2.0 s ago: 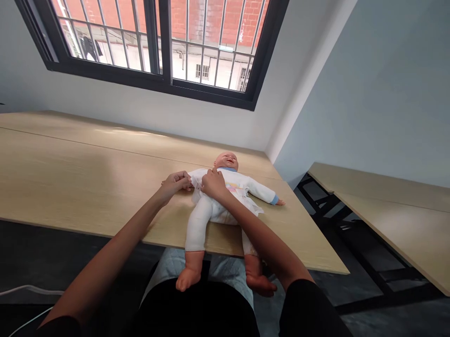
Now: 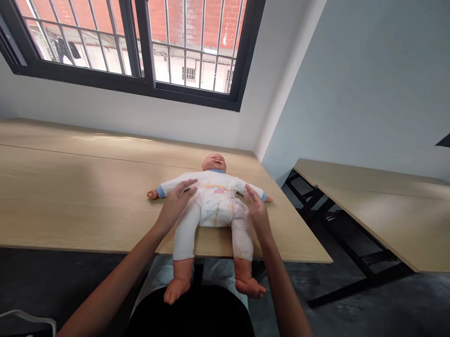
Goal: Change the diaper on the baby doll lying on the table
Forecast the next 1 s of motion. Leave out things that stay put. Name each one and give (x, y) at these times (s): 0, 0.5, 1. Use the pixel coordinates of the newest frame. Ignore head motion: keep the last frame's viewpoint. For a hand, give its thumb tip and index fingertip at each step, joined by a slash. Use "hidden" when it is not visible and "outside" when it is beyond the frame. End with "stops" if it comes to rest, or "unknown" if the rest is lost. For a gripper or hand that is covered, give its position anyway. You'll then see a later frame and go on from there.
left hand: (198, 189)/(198, 182) (208, 176)/(207, 184) (211, 178)/(214, 186)

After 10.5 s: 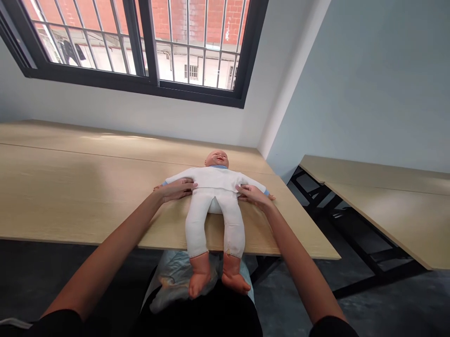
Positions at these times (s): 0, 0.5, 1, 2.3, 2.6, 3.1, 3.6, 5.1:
white patterned diaper: (177, 282) (177, 282) (177, 282) (177, 282) (177, 282) (177, 282) (177, 282) (186, 270)
left hand: (199, 186)/(198, 185) (202, 197)/(198, 188) (204, 192)/(190, 193) (178, 299)/(169, 289) (195, 280)/(182, 273) (195, 244)/(191, 237) (195, 255)/(195, 246) unknown

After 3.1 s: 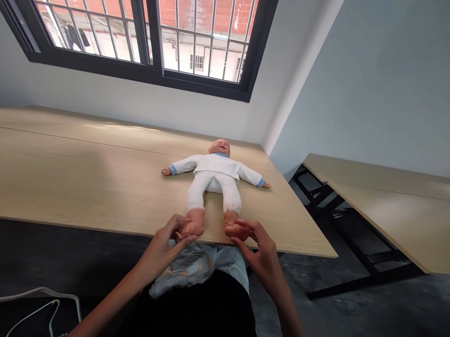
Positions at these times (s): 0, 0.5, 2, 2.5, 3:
white patterned diaper: (186, 271) (186, 271) (184, 258) (193, 235) (191, 246)
left hand: (194, 235)/(191, 228) (194, 245)/(194, 237) unknown
right hand: (236, 238)/(238, 224) (234, 247)/(235, 232) (210, 281)/(230, 215) (227, 230)/(232, 225) (240, 236)/(246, 223)

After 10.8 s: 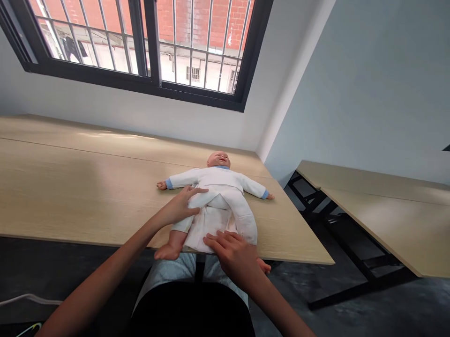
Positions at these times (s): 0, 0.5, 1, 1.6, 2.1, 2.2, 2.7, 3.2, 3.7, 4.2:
white patterned diaper: (211, 227) (210, 198) (219, 203) (215, 203) stops
right hand: (220, 245)/(204, 241) (220, 178)/(215, 177) (222, 181)/(228, 184) (248, 174)/(247, 182) (245, 207)/(247, 207) (241, 212)/(241, 204) (237, 206)/(239, 188) (238, 206)/(238, 188) (236, 208)/(236, 193) (249, 199)/(252, 187)

